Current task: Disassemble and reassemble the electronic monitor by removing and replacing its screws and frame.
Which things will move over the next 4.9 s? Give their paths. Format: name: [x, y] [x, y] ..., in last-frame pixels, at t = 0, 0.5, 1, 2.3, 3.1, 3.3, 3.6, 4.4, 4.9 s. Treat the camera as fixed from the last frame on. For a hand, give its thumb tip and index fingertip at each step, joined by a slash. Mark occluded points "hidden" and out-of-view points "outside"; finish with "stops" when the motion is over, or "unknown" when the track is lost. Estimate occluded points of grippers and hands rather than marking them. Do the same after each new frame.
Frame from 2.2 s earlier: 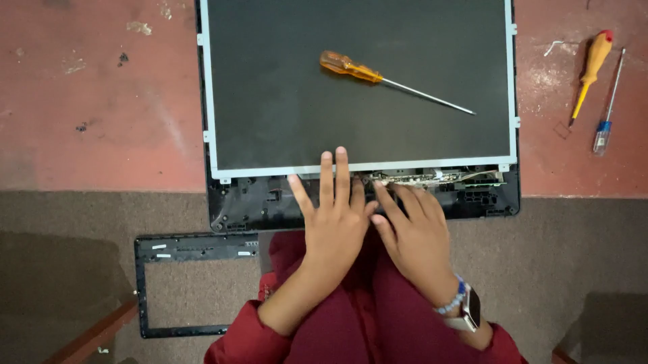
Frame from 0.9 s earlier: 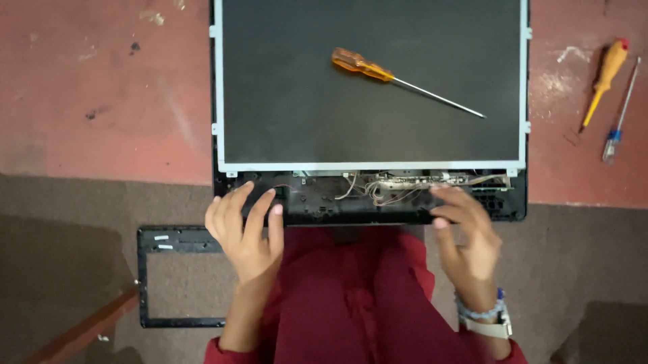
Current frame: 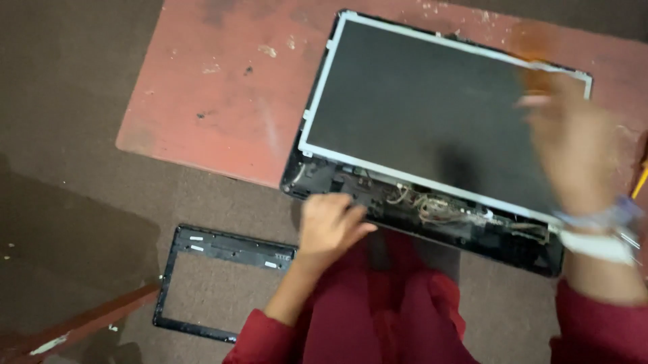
long screwdriver with translucent orange handle: [537, 81] [583, 162] [619, 226] [638, 314] outside outside outside outside outside
left hand: [374, 224]/[363, 209] [240, 86]/[240, 68] [251, 71]/[255, 79] [456, 209]/[445, 229] [599, 231]/[583, 234] [592, 229]/[583, 229] [583, 228]/[572, 232] [587, 226]/[568, 234] [584, 222]/[561, 230]

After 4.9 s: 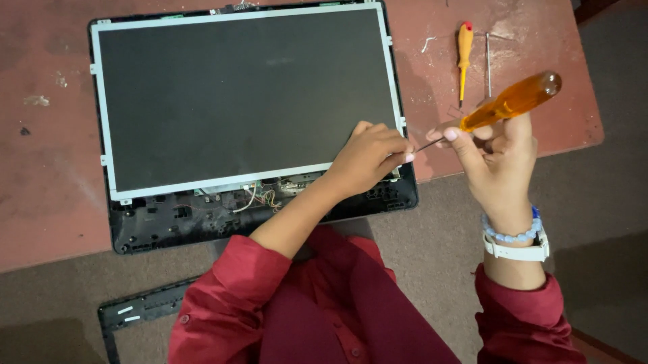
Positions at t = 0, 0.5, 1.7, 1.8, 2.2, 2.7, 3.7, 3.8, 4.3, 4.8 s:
opened LCD monitor: [250, 119] [250, 119] [250, 119] [250, 119] [250, 119] [250, 119] [250, 131] [245, 116] [286, 47] [278, 67]
long screwdriver with translucent orange handle: [465, 125] [461, 128] [459, 136] [461, 138] [463, 137] [460, 145] [335, 19] [360, 39] [358, 135] [385, 126]
left hand: [410, 152]/[399, 167] [408, 155]/[397, 167] [409, 158]/[408, 168] [412, 158]/[409, 169] [413, 162]/[410, 169] [411, 158]/[409, 165] [320, 243]/[295, 232] [273, 221]/[252, 212] [30, 140]/[17, 119] [29, 136]/[24, 134]
right hand: [447, 126]/[476, 115] [445, 129]/[473, 121] [434, 141]/[432, 126] [428, 137]/[429, 137] [425, 136]/[434, 137] [426, 146]/[438, 137] [343, 28]/[359, 26] [368, 50]/[381, 55] [366, 142]/[363, 123] [391, 135]/[389, 124]

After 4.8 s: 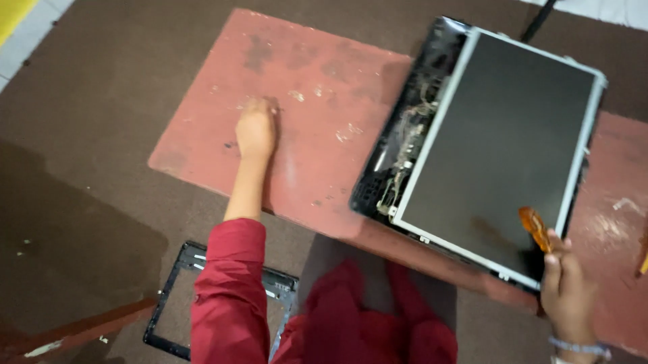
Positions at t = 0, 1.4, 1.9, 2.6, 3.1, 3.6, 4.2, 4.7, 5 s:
opened LCD monitor: [486, 157] [483, 176] stops
long screwdriver with translucent orange handle: [547, 248] outside outside [514, 272] [495, 256] [479, 249] [478, 241] [471, 237] [475, 241]
small screw: hidden [486, 317] [479, 312] [435, 243] [431, 243] [435, 244] hidden hidden hidden
left hand: [272, 112]/[269, 109] [487, 318]/[478, 315] [481, 311]/[472, 307] [435, 240]/[430, 240] [432, 243]/[426, 241] [434, 244]/[432, 241] [444, 253]/[447, 240] [440, 241]/[441, 240] [445, 248]/[443, 239]
right hand: [552, 260]/[552, 249] outside outside [495, 259]/[489, 256] [473, 248]/[468, 248] [455, 239]/[457, 244] [452, 238]/[469, 236] [432, 229]/[450, 230] [450, 236]/[468, 236]

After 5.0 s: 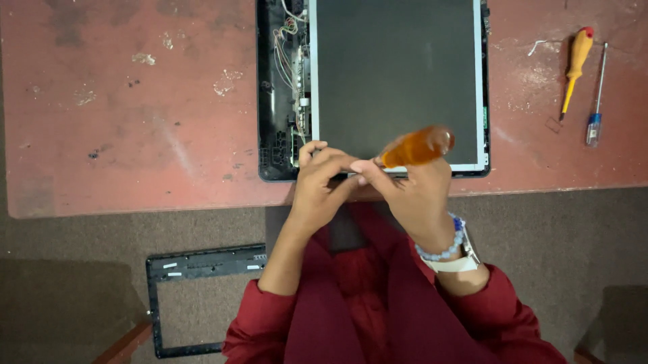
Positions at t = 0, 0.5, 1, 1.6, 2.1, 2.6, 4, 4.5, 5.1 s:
long screwdriver with translucent orange handle: [385, 160] [394, 161] [466, 131] [389, 130] [448, 201] [455, 202] [319, 109] [317, 111] [317, 119]
small screw: hidden hidden hidden hidden [287, 189] [289, 198] [310, 147] [310, 147] hidden
left hand: [365, 175]/[361, 167] [332, 169]/[335, 151] [149, 106]/[131, 87] [171, 125]/[172, 128] [272, 186]/[287, 186] [275, 196]/[289, 196] [304, 151]/[311, 148] [308, 147]/[310, 143] [312, 151]/[311, 146]
right hand: [358, 164]/[377, 156] [367, 162]/[386, 163] [441, 124]/[442, 134] [369, 125]/[376, 129] [416, 189]/[416, 186] [423, 186]/[422, 191] [301, 124]/[313, 122] [301, 122]/[314, 123] [295, 133]/[304, 130]

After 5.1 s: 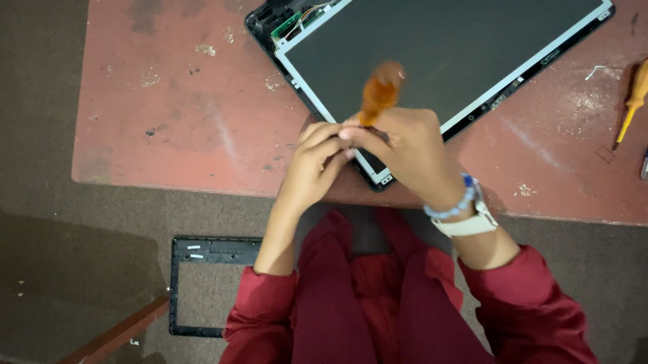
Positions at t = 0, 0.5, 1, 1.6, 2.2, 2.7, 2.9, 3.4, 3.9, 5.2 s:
opened LCD monitor: [427, 51] [427, 51] [427, 51] [427, 51] [415, 32] [443, 55] [441, 51] [437, 52] [439, 60] [433, 62]
long screwdriver with translucent orange handle: [368, 118] [366, 119] [352, 129] [372, 132] [559, 119] [452, 102] [448, 105] [425, 104] [421, 109] [489, 235]
left hand: [354, 150]/[353, 145] [351, 144]/[351, 138] [354, 146]/[351, 140] [360, 150]/[354, 148] [386, 169]/[356, 118] [192, 82]/[189, 81] [204, 80]/[200, 65] [199, 77]/[192, 73] [202, 83]/[197, 74] [318, 166]/[334, 186]
right hand: [345, 130]/[353, 127] [338, 131]/[348, 123] [347, 140]/[347, 143] [342, 139]/[347, 136] [543, 119]/[519, 123] [448, 105]/[442, 124] [445, 106]/[439, 127] [419, 106]/[417, 117] [415, 112]/[411, 130] [463, 225]/[431, 207]

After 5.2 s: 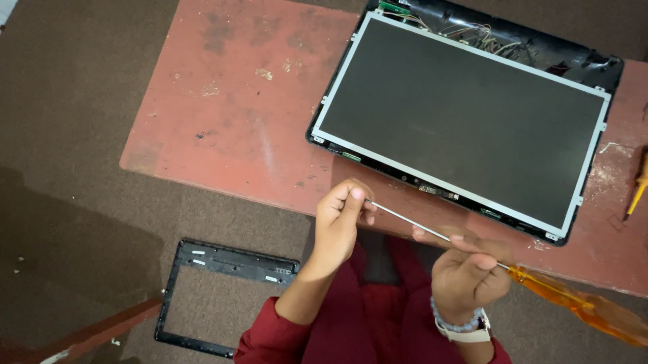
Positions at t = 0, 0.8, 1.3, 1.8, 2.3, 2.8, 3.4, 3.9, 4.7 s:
long screwdriver with translucent orange handle: [511, 271] [452, 225] [331, 99] [330, 95] [331, 96] [324, 96] [322, 105] [341, 110] [345, 95]
small screw: [368, 200] [354, 210] [316, 137] [312, 136] [311, 135] hidden hidden hidden [309, 135]
left hand: [360, 187]/[369, 207] [357, 204]/[357, 211] [322, 133]/[323, 130] [319, 132]/[321, 129] [318, 130]/[321, 130] [325, 135]/[326, 130] [324, 134]/[320, 127] [256, 102]/[251, 92] [259, 100]/[257, 100]
right hand: [489, 258]/[458, 239] [408, 216]/[388, 214] [318, 108]/[328, 123] [315, 104]/[323, 117] [317, 105]/[322, 115] [314, 107]/[309, 107] [309, 117]/[314, 109] [312, 119]/[312, 120] [319, 103]/[322, 112]

